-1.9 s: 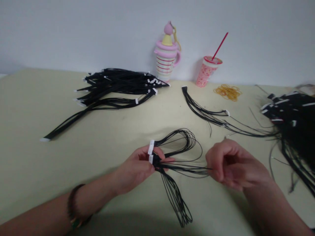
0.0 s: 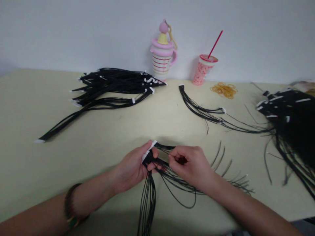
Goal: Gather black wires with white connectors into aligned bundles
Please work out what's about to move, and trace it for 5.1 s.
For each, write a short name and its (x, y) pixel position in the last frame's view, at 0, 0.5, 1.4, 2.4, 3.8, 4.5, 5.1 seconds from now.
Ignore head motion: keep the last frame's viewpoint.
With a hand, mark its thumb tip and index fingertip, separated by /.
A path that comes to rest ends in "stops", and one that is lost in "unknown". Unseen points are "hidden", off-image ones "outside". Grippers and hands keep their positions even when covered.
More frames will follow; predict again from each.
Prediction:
black wire harness with white connectors: (151, 159) (150, 159) (151, 160) (151, 162) (154, 171) stops
left hand: (154, 141)/(158, 156) (152, 141)/(156, 157) (153, 141)/(156, 159) (154, 143)/(157, 162) (161, 150)/(162, 173) (158, 146)/(160, 168) (160, 148)/(163, 170)
right hand: (173, 159)/(172, 165) (173, 160)/(172, 166) (172, 162)/(172, 167) (170, 163)/(169, 169) (166, 166)/(164, 172) (166, 165)/(165, 170) (166, 161)/(165, 167)

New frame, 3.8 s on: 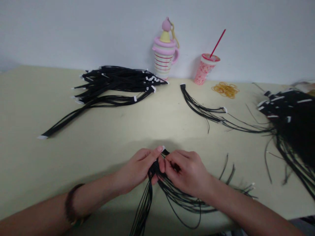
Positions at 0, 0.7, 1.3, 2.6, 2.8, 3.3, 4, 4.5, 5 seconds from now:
black wire harness with white connectors: (156, 168) (154, 164) (156, 166) (159, 156) (161, 155) (162, 155) (154, 153) (154, 154) (153, 152)
left hand: (162, 147)/(164, 170) (159, 144)/(162, 165) (161, 146)/(164, 167) (153, 138)/(164, 150) (158, 144)/(165, 147) (163, 158)/(168, 150) (155, 144)/(162, 148) (154, 137)/(165, 149) (152, 136)/(161, 148)
right hand: (167, 164)/(166, 169) (167, 162)/(167, 168) (167, 158)/(166, 165) (169, 163)/(166, 163) (169, 161)/(164, 158) (176, 155)/(173, 158) (219, 123)/(215, 123) (178, 148)/(176, 148) (179, 157)/(180, 164)

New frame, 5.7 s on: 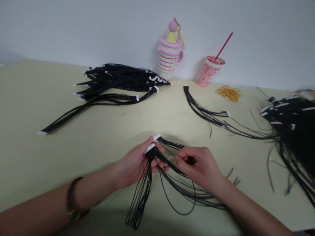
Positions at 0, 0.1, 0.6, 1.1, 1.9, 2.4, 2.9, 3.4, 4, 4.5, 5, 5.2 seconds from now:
left hand: (153, 137)/(163, 151) (153, 137)/(163, 151) (154, 137)/(163, 152) (154, 137)/(164, 151) (158, 141)/(166, 157) stops
right hand: (179, 160)/(179, 167) (179, 160)/(180, 168) (179, 160)/(180, 167) (178, 159)/(178, 166) (175, 159)/(173, 164) stops

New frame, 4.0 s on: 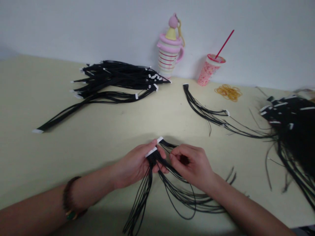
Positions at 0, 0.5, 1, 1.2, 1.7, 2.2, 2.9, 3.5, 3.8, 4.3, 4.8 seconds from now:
black wire harness with white connectors: (154, 157) (154, 158) (154, 158) (154, 158) (154, 158) (154, 158) (154, 159) (155, 163) (156, 164) (155, 166) (155, 161)
left hand: (157, 140)/(165, 157) (158, 140)/(165, 158) (157, 141)/(165, 158) (158, 140)/(165, 157) (158, 141)/(165, 157) (157, 140)/(164, 157) (158, 141)/(164, 158) (160, 144)/(167, 163) (160, 145)/(167, 163) (161, 148)/(166, 167) (159, 143)/(165, 160)
right hand: (173, 157)/(172, 162) (174, 158)/(173, 163) (174, 158)/(173, 163) (174, 158)/(173, 164) (174, 158)/(172, 163) (173, 158)/(172, 163) (173, 156)/(173, 162) (171, 159)/(169, 164) (169, 158)/(165, 161) (169, 160)/(166, 165) (172, 153)/(169, 150)

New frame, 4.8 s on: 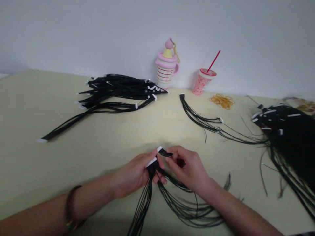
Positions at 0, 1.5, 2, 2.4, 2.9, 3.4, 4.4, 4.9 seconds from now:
black wire harness with white connectors: (154, 168) (155, 159) (154, 160) (153, 162) (152, 163) (152, 164) (152, 163) (154, 158)
left hand: (157, 151)/(163, 167) (153, 148)/(164, 154) (155, 148)/(163, 157) (155, 150)/(163, 158) (155, 150)/(162, 163) (155, 150)/(163, 164) (154, 149)/(163, 162) (153, 146)/(162, 153)
right hand: (170, 160)/(167, 157) (171, 168)/(164, 166) (190, 165)/(185, 165) (261, 119)/(261, 119) (172, 162)/(174, 170) (170, 167)/(170, 174) (179, 155)/(179, 154) (171, 176)/(169, 176)

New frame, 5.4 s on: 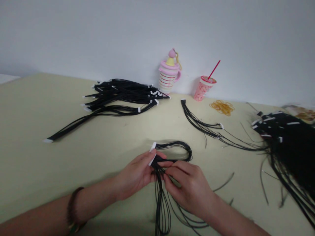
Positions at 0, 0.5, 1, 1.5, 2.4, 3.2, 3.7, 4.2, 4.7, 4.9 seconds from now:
black wire harness with white connectors: (156, 163) (154, 162) (153, 164) (153, 169) (153, 170) (153, 172) (154, 175) (153, 171) (153, 162) (154, 163)
left hand: (155, 152)/(164, 157) (155, 150)/(163, 157) (153, 148)/(163, 162) (157, 151)/(163, 170) (157, 152)/(163, 172) (158, 153)/(164, 173) (159, 156)/(163, 178) (157, 152)/(165, 172) (153, 147)/(162, 159) (154, 148)/(163, 159)
right hand: (166, 178)/(162, 178) (221, 154)/(218, 157) (215, 137)/(212, 135) (167, 169)/(162, 180) (165, 171)/(161, 182) (167, 168)/(165, 174) (165, 169)/(165, 179) (177, 160)/(182, 158) (172, 183)/(172, 187) (165, 176)/(162, 183)

